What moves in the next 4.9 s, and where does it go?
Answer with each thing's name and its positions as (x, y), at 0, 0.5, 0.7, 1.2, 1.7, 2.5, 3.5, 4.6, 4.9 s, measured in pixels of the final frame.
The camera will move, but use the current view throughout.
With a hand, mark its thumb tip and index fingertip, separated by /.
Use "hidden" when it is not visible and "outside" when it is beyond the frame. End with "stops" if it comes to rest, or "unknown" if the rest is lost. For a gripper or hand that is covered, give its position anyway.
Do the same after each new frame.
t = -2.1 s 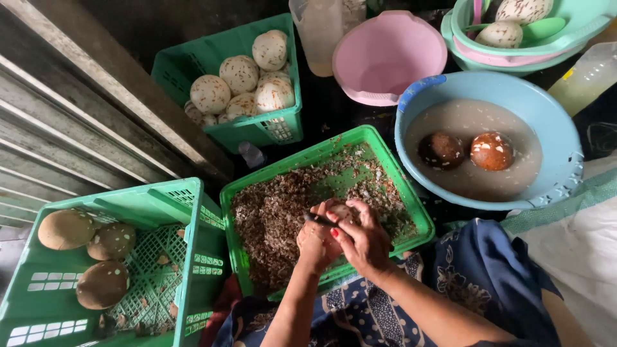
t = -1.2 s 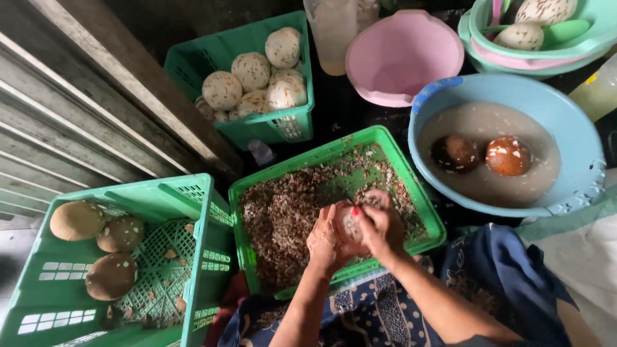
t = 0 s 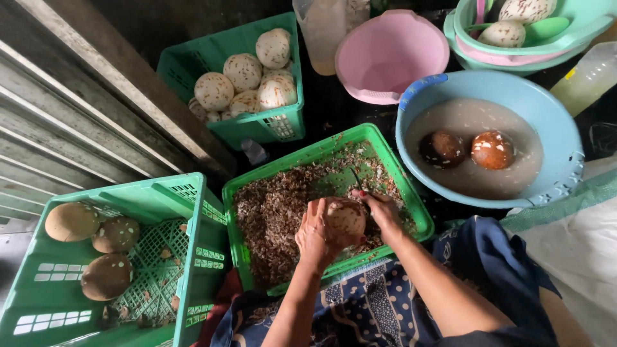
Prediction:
dark metal peeling knife: (360, 185) (332, 199) (352, 182) (334, 194) (351, 188) (333, 191) (352, 184) (355, 187) (344, 186)
left hand: (362, 242)/(329, 197) (336, 221)/(340, 189) (352, 235)/(337, 196) (360, 244)/(336, 199) (348, 238)/(329, 193) (361, 243)/(335, 200) (351, 240)/(328, 199) (337, 231)/(330, 200) (345, 240)/(336, 202)
right hand: (355, 189)/(354, 193) (342, 208)/(342, 206) (354, 191)/(347, 190) (343, 204)/(344, 201) (349, 202)/(352, 202) (342, 205)/(341, 203) (348, 195)/(346, 200) (357, 201)/(357, 201) (349, 201)/(341, 196)

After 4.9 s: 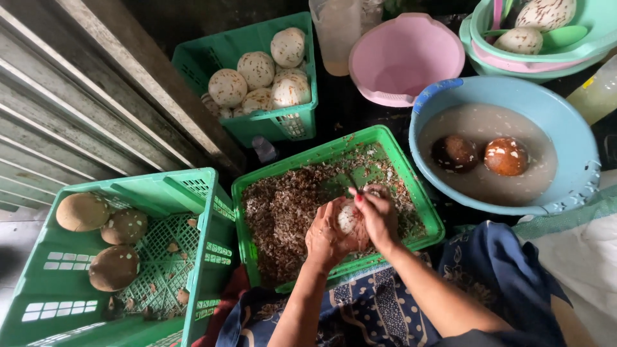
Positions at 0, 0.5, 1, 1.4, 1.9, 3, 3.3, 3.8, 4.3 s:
dark metal peeling knife: (354, 185) (348, 185) (320, 216) (321, 213) (368, 184) hidden hidden hidden hidden
left hand: (354, 239)/(345, 201) (359, 245)/(343, 199) (356, 235)/(338, 202) (360, 232)/(342, 200) (370, 252)/(349, 201) (448, 188)/(440, 194) (446, 189)/(435, 177) (444, 176)/(436, 170) (437, 169)/(434, 171)
right hand: (358, 200)/(350, 195) (349, 199)/(351, 198) (334, 224)/(335, 216) (336, 221)/(335, 211) (376, 198)/(369, 203) (459, 187)/(463, 194) (461, 183)/(464, 196) (471, 191)/(468, 202) (472, 194)/(468, 203)

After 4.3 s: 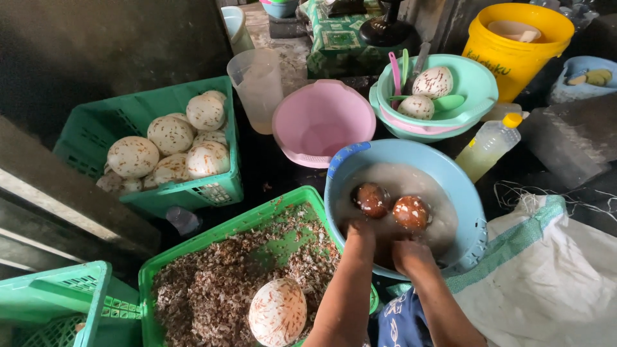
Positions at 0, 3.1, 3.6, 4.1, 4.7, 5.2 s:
dark metal peeling knife: hidden (315, 267) (310, 271) (309, 261) (305, 255) (283, 274)
right hand: (400, 253)/(398, 262) (314, 278)/(315, 269) (309, 279)/(309, 273) (313, 271)/(305, 267) (305, 270)/(304, 266) (290, 289)/(290, 279)

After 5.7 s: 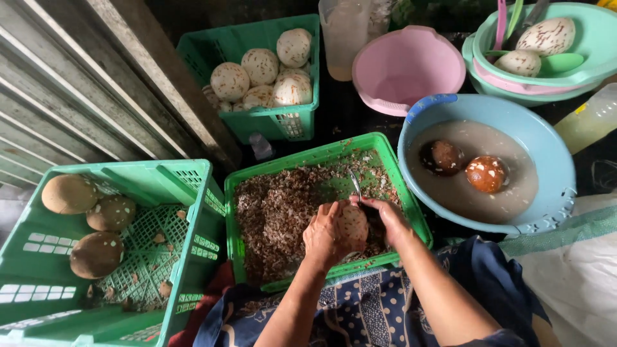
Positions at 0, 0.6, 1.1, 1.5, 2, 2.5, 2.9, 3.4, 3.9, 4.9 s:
dark metal peeling knife: (358, 188) (333, 216) (362, 184) (360, 186) (354, 199) (361, 188) (351, 204) (363, 191) (363, 191) (371, 195)
left hand: (351, 249)/(348, 207) (360, 244)/(342, 201) (362, 252)/(341, 202) (364, 253)/(344, 202) (360, 243)/(346, 202) (368, 255)/(348, 206) (353, 237)/(348, 203) (349, 231)/(348, 199) (358, 254)/(331, 199) (367, 251)/(341, 206)
right hand: (357, 201)/(355, 202) (347, 220)/(343, 215) (358, 200)/(353, 198) (363, 200)/(356, 197) (353, 210)/(353, 205) (361, 199)/(356, 199) (353, 214)/(351, 211) (361, 203)/(359, 203) (363, 199)/(358, 199) (367, 203)/(362, 200)

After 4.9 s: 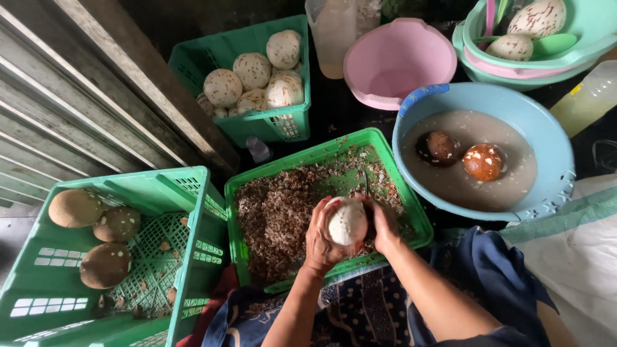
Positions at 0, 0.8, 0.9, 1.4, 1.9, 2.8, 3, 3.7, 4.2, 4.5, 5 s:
dark metal peeling knife: (367, 187) (337, 204) (358, 178) (370, 181) (354, 187) (362, 182) (345, 191) (365, 181) (352, 189) (364, 175) (362, 179)
left hand: (364, 243)/(337, 199) (363, 239)/(336, 197) (363, 239)/(338, 197) (358, 242)/(328, 196) (367, 244)/(341, 198) (358, 235)/(336, 194) (364, 239)/(341, 190) (363, 230)/(337, 194) (360, 225)/(336, 193) (369, 241)/(344, 193) (361, 242)/(335, 191)
right hand: (364, 195)/(359, 193) (342, 211)/(343, 204) (354, 194)/(350, 190) (369, 191)/(364, 188) (353, 196)/(349, 194) (367, 191)/(364, 194) (350, 202)/(351, 199) (361, 190)/(357, 189) (353, 205)/(352, 196) (361, 192)/(357, 186) (364, 191)/(362, 190)

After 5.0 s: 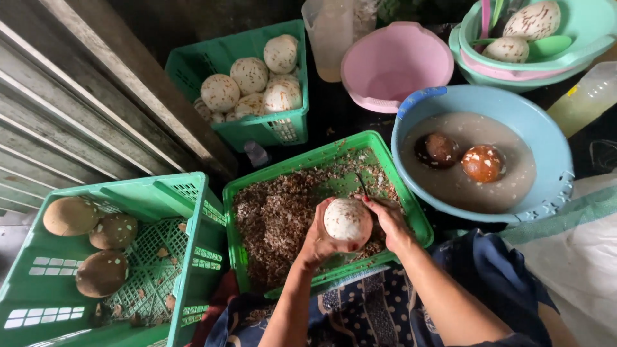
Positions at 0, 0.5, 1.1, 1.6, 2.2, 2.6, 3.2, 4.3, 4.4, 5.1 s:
dark metal peeling knife: (362, 187) (360, 190) (362, 187) (341, 199) (322, 223) (368, 190) hidden (342, 208) (332, 218) (362, 192)
left hand: (363, 251)/(336, 199) (366, 242)/(342, 201) (359, 241)/(342, 199) (367, 238)/(344, 198) (362, 229)/(344, 198) (373, 248)/(348, 205) (372, 245)/(343, 202) (369, 239)/(339, 201) (366, 235)/(341, 202) (364, 248)/(343, 200)
right hand: (365, 199)/(363, 198) (356, 201)/(352, 199) (363, 201)/(357, 198) (347, 209)/(349, 209) (339, 220)/(342, 218) (367, 199)/(359, 197) (364, 204)/(361, 207) (350, 216)/(351, 212) (343, 221)/(343, 216) (361, 199)/(358, 198)

